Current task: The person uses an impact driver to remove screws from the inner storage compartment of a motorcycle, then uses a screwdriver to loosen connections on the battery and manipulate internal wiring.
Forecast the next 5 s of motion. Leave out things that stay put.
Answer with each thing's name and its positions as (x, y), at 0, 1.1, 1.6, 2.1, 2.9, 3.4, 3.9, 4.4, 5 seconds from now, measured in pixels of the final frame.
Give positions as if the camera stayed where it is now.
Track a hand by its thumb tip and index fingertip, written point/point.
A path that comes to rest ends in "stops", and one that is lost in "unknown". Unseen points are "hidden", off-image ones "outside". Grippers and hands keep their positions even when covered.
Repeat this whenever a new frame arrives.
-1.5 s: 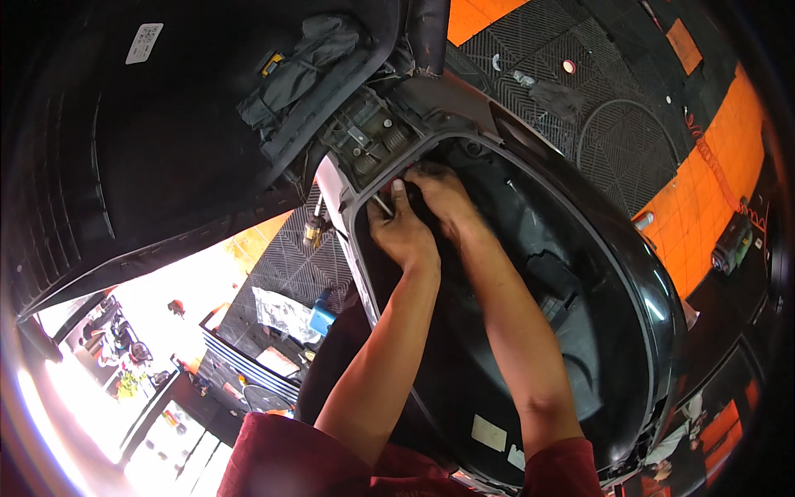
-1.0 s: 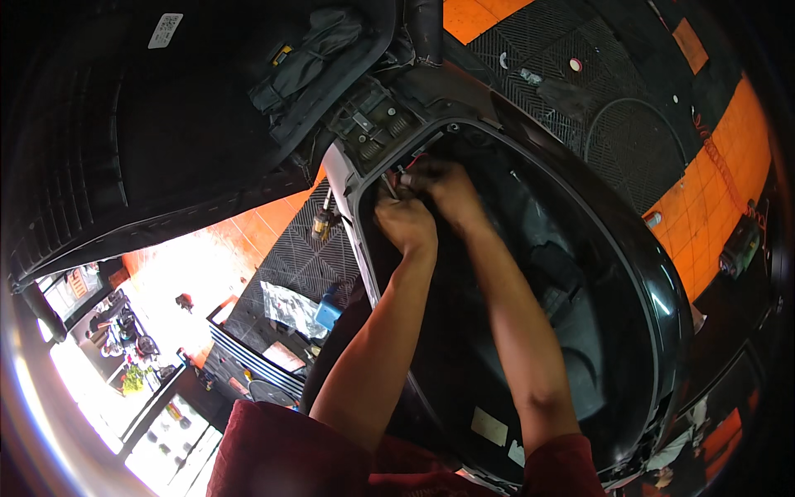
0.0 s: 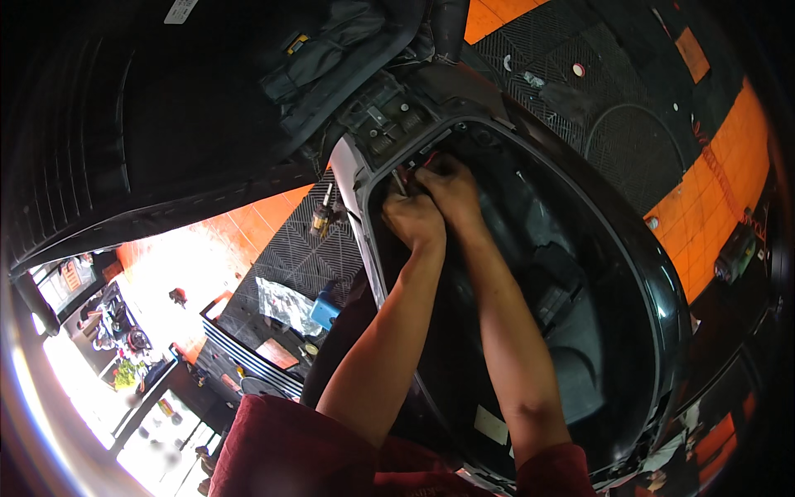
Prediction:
green-handled screwdriver: (401, 186) (395, 198) (384, 204) (389, 202) (387, 204) (388, 201) (392, 202) (390, 199) (392, 193)
battery cable with red terminal cap: (415, 168) (401, 181) (404, 184) (406, 183) (408, 186) (408, 184) (408, 182) (409, 180) (413, 177)
right hand: (420, 173)/(425, 166) (430, 181)/(426, 164) (423, 174)/(426, 167) (421, 181)/(425, 165) (454, 175)/(457, 162) (445, 168)/(446, 158) (430, 185)/(429, 175) (429, 200)/(422, 176) (432, 172)/(444, 163)

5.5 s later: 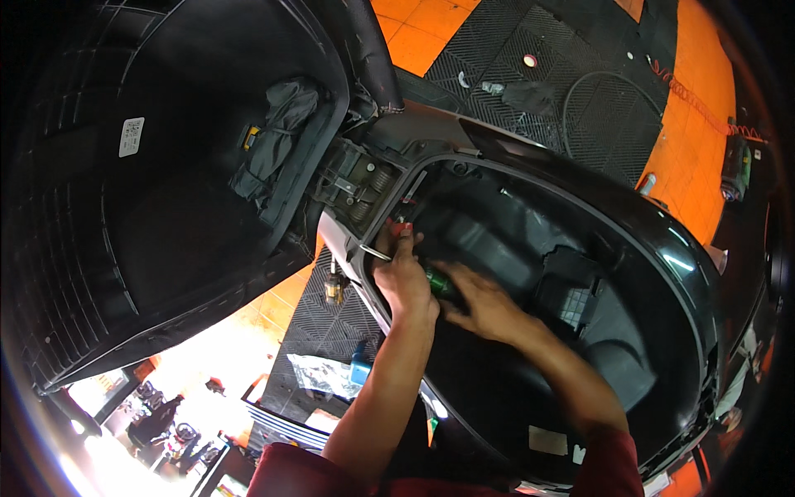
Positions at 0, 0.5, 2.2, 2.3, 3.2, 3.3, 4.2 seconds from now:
green-handled screwdriver: (431, 278) (494, 270) (438, 264) (441, 264) (424, 258) stops
left hand: (407, 229)/(396, 218) (405, 229)/(394, 217) (395, 229)/(397, 217) (395, 226)/(399, 216) (394, 244)/(411, 240) (402, 242)/(417, 238) (388, 225)/(400, 221)
right hand: (444, 310)/(435, 260) (503, 302)/(501, 254) (450, 294)/(447, 248) (450, 292)/(447, 246) (448, 293)/(427, 252) (444, 294)/(428, 253) (450, 299)/(465, 267)

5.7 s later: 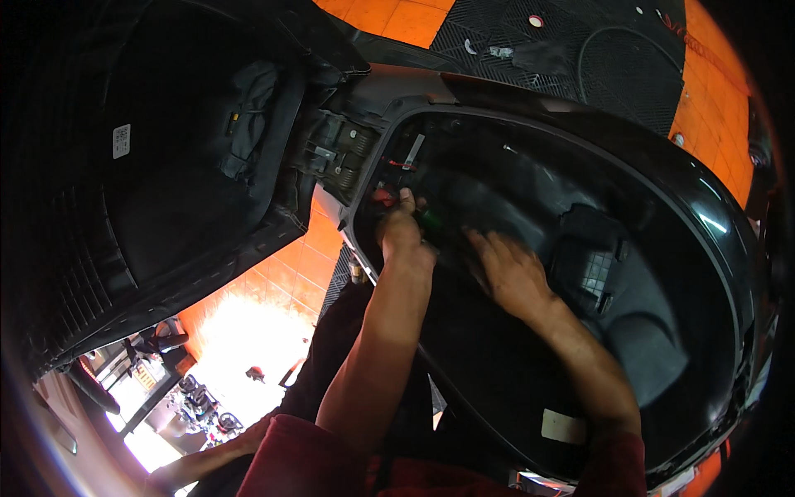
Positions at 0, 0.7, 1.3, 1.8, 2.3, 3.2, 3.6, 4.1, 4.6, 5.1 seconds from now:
green-handled screwdriver: (432, 221) (431, 224) (430, 219) (463, 203) outside (481, 480) hidden hidden hidden hidden
black plastic battery cover: (588, 260) (588, 260) (588, 260) (588, 260) (588, 260) (588, 260) (588, 260) (584, 243) (505, 218) (464, 187)
left hand: (401, 192)/(411, 191) (400, 192)/(414, 188) (438, 293)/(446, 276) (441, 262)/(443, 256) (462, 219)/(447, 197) (518, 269)/(509, 230) (508, 348)/(503, 324) (527, 350)/(518, 337) (528, 361)/(524, 351) (535, 371)/(537, 343)
right hand: (461, 266)/(470, 225) (460, 259)/(456, 216) (460, 260)/(427, 210) (488, 234)/(463, 189) outside/(505, 495) (480, 479)/(482, 474) (633, 495)/(642, 482) (582, 251)/(624, 237) (527, 214)/(529, 201) (469, 192)/(473, 182)

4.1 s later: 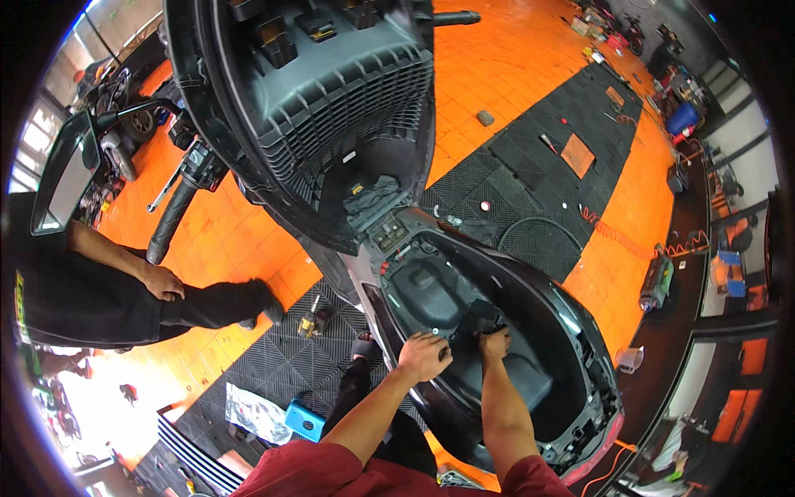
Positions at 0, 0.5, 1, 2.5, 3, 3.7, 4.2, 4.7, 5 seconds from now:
black plastic battery cover: (478, 323) (443, 292) (422, 279) (429, 271) (420, 276) (410, 270) (409, 269) (446, 290) (451, 306)
left hand: (447, 353)/(442, 348) (447, 361)/(445, 355) (449, 377)/(450, 361) (447, 369)/(449, 351) (435, 371)/(436, 356) (441, 367)/(440, 353) (441, 373)/(437, 362) (450, 378)/(444, 361) (448, 363)/(443, 360)
right hand: (477, 330)/(504, 327) (453, 293)/(453, 291) (422, 283)/(424, 280) (395, 261)/(405, 252) (399, 252)/(413, 248) (396, 288)/(390, 283) (404, 272)/(405, 259) (428, 279)/(429, 274) (447, 311)/(478, 302)

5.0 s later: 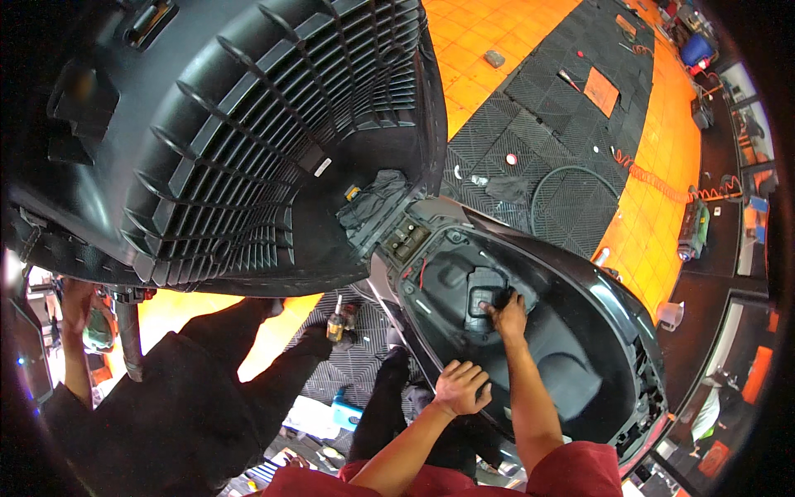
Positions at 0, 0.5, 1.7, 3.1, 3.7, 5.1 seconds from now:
black plastic battery cover: (486, 301) (485, 310) (520, 327) stops
left hand: (488, 383)/(482, 380) (486, 383)/(481, 379) (480, 383)/(478, 380) (483, 391)/(478, 389) (349, 331)/(338, 308) (59, 120)/(66, 113)
right hand: (481, 307)/(516, 290) (489, 314)/(524, 305) (465, 275)/(462, 256) (473, 362)/(471, 353) (505, 436)/(524, 424) (592, 426)/(613, 424)

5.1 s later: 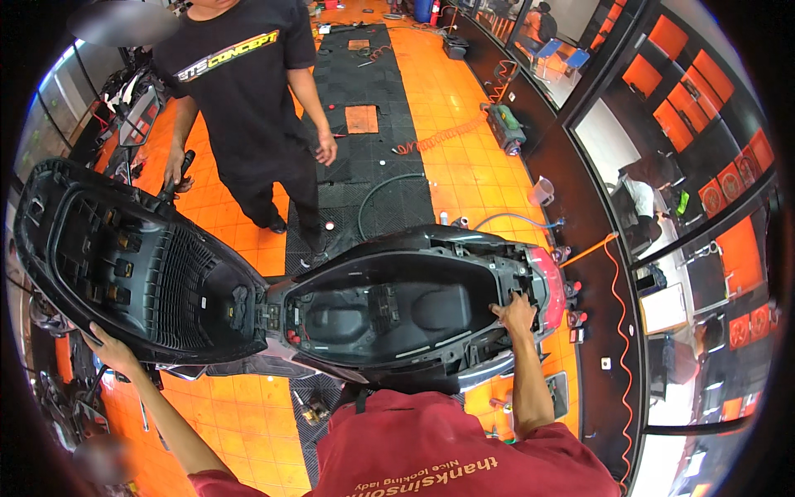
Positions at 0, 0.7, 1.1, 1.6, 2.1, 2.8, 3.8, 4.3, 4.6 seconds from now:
left hand: (90, 320)/(81, 325) (97, 320)/(88, 324) (92, 340)/(85, 353) (91, 339)/(85, 347) (91, 331)/(81, 334) (97, 329)/(88, 333) (93, 330)/(85, 334) (95, 334)/(88, 338) (94, 323)/(86, 324)
right hand: (493, 310)/(514, 294) (432, 254)/(447, 245) (437, 244)/(447, 251) (438, 261)/(444, 250) (438, 264)/(447, 254) (431, 244)/(441, 236) (430, 266)/(436, 253) (434, 264)/(436, 256) (439, 256)/(439, 248)

